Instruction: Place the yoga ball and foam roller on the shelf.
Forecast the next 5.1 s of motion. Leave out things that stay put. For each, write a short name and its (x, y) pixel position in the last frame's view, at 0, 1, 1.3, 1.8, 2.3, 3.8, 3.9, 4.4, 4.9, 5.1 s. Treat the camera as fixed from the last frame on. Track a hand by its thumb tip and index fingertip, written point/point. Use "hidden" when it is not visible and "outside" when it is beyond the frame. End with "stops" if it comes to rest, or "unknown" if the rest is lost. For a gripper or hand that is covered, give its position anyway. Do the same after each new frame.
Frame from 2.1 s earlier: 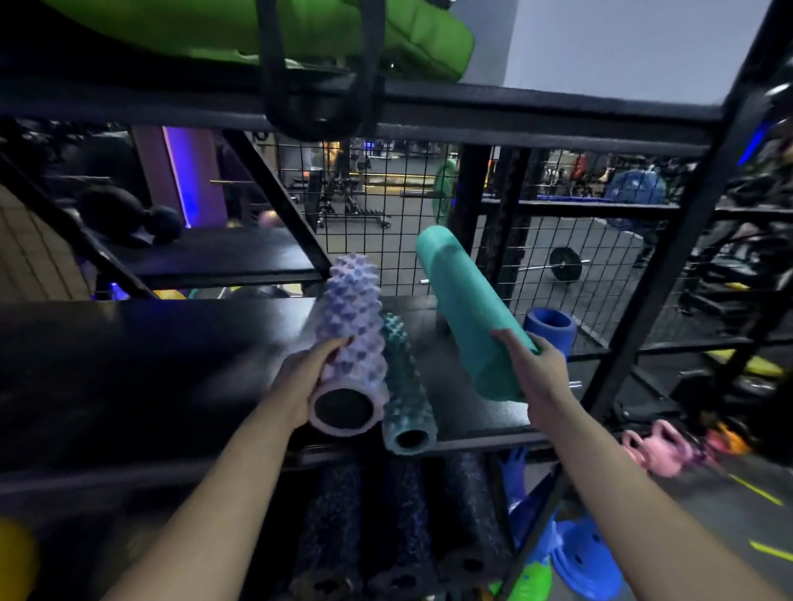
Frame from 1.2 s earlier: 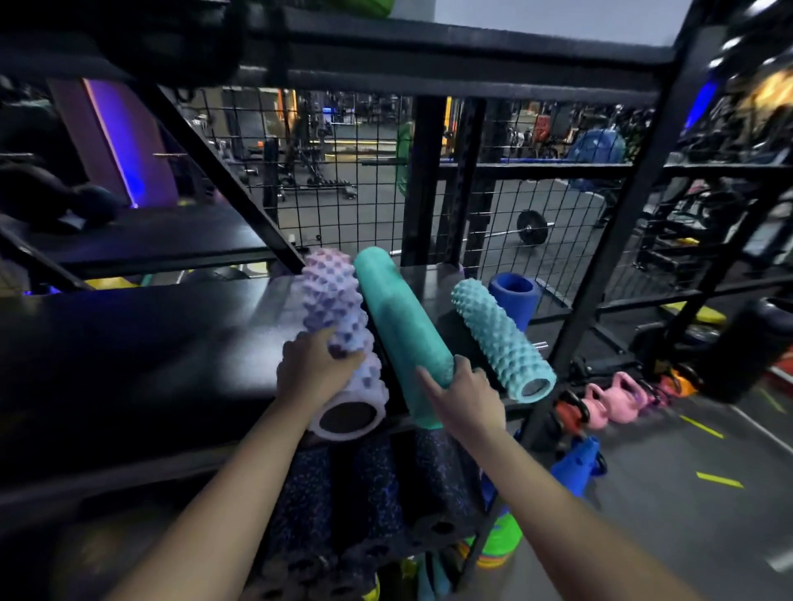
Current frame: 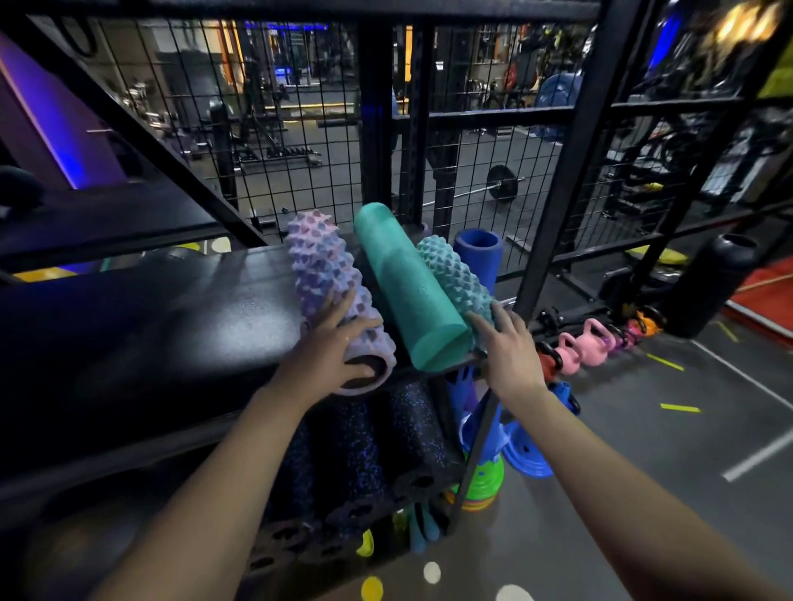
purple knobby foam roller: (335, 295) (351, 283) (353, 287) (352, 292) (352, 292) hidden hidden hidden hidden hidden
black blue-speckled foam roller: (415, 436) (415, 436) (415, 436) (415, 436) (415, 436) (364, 405) (365, 405) (356, 406) (354, 406) (365, 407)
left hand: (370, 372)/(380, 321) (394, 355)/(405, 321) (396, 353)/(405, 320) (397, 499)/(378, 476) (416, 494)/(395, 454) (366, 447)/(339, 418) (368, 448)/(341, 417) (355, 449)/(326, 417) (354, 450)/(322, 417) (365, 451)/(336, 417)
right hand: (489, 358)/(473, 313) (484, 341)/(477, 301) (484, 346)/(477, 306) (466, 479)/(473, 483) (446, 454)/(441, 481) (401, 480)/(413, 441) (379, 498)/(396, 455) (383, 500)/(399, 457) (392, 502)/(408, 458) (400, 494)/(404, 457)

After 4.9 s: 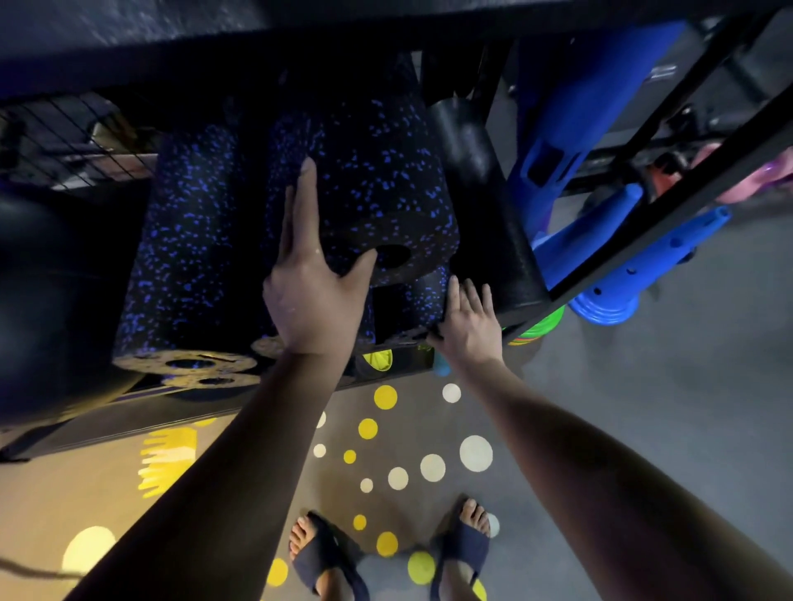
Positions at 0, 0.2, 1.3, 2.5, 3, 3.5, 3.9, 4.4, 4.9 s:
black blue-speckled foam roller: (382, 167) (402, 175) (463, 195) (453, 191) stops
black blue-speckled foam roller: (283, 186) (283, 186) (283, 186) (265, 188) (344, 201) (349, 206) (345, 220) stops
black blue-speckled foam roller: (192, 248) (192, 248) (192, 248) (192, 248) (192, 248) (246, 224) (254, 221) (134, 195) (169, 213)
black blue-speckled foam roller: hidden hidden hidden (323, 341) hidden hidden hidden (196, 318) (196, 318)
black blue-speckled foam roller: (211, 378) (211, 378) (211, 378) (211, 378) (211, 378) (211, 378) (211, 378) (230, 339) (255, 356)
left hand: (371, 248)/(300, 163) (394, 255)/(334, 169) (334, 338)/(334, 263) (254, 312)/(213, 226) (357, 338)/(360, 268) (281, 364)/(222, 273) (245, 366)/(217, 282) (82, 342)/outside (121, 357)/(39, 279)
right hand: (426, 335)/(460, 280) (441, 328)/(457, 277) (513, 298)/(529, 297) (350, 363)/(368, 306) (395, 351)/(405, 283) (376, 339)/(397, 261) (289, 394)/(288, 366) (210, 383)/(204, 395) (246, 370)/(229, 376)

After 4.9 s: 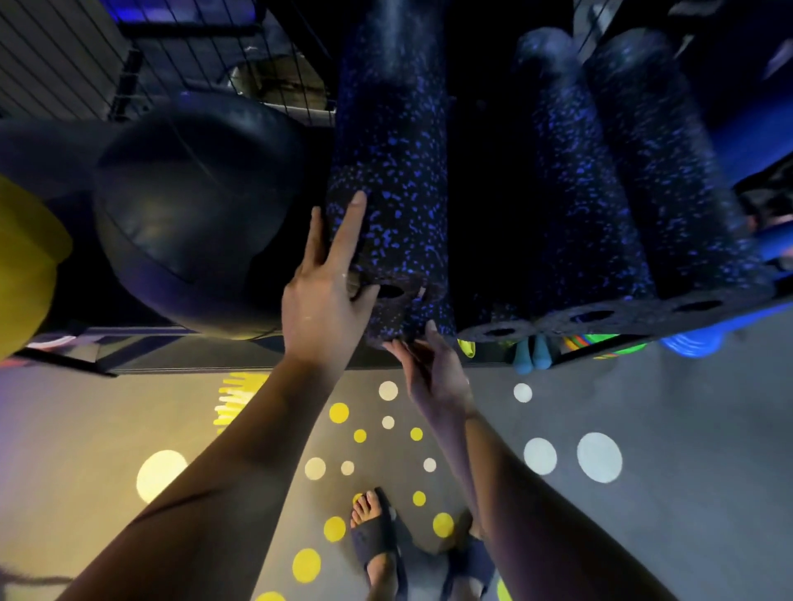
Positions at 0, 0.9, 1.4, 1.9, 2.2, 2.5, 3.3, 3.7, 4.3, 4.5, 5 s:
black blue-speckled foam roller: (393, 161) (475, 194) (470, 188) (464, 208) stops
black blue-speckled foam roller: (409, 316) (396, 205) (386, 213) (386, 213) (386, 213) (386, 213) (386, 213) (386, 213) hidden hidden hidden
black medicine ball: (204, 213) (204, 213) (204, 213) (204, 213) (204, 213) (212, 226) (145, 217) (139, 214) (176, 236) (199, 225) (203, 181)
left hand: (375, 286)/(353, 196) (476, 321)/(484, 242) (462, 307)/(484, 229) (283, 428)/(264, 335) (148, 378)/(110, 311) (32, 312)/(20, 265) (13, 212)/outside outside outside (19, 183)/(20, 174) (115, 195)/(45, 179)
right hand: (424, 326)/(399, 328) (507, 340)/(450, 332) (515, 335)/(449, 331) (517, 314)/(477, 333) (249, 275)/(300, 249) (158, 228)/(216, 179) (86, 241)/(92, 169) (161, 147)/(186, 141) (263, 198)/(232, 199) (251, 241)/(258, 254) (297, 175)/(318, 192)

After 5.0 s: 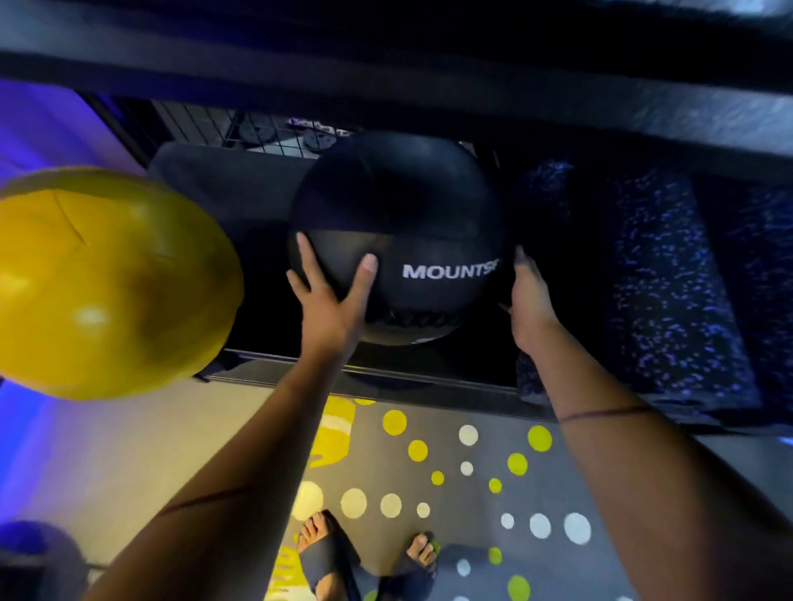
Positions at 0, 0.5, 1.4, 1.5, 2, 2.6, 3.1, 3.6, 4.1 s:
black medicine ball: (399, 238) (371, 236) (431, 286) stops
yellow medicine ball: (109, 283) (109, 283) (109, 283) (109, 283) (157, 271) (243, 256) (211, 267) (212, 266) (199, 245)
left hand: (370, 262)/(300, 236) (302, 251)/(262, 244) (185, 314)/(190, 296) (91, 343)/(90, 320) outside (57, 213)/(88, 224) outside/(37, 208) (22, 214)/(38, 200) (12, 216)/(51, 250)
right hand: (505, 248)/(501, 258) (496, 280)/(481, 294) (392, 372)/(401, 327) (265, 396)/(266, 352) (49, 301)/(65, 241) (124, 238)/(222, 190) (162, 233)/(273, 252) (157, 369)/(176, 376) (212, 295)/(237, 279)

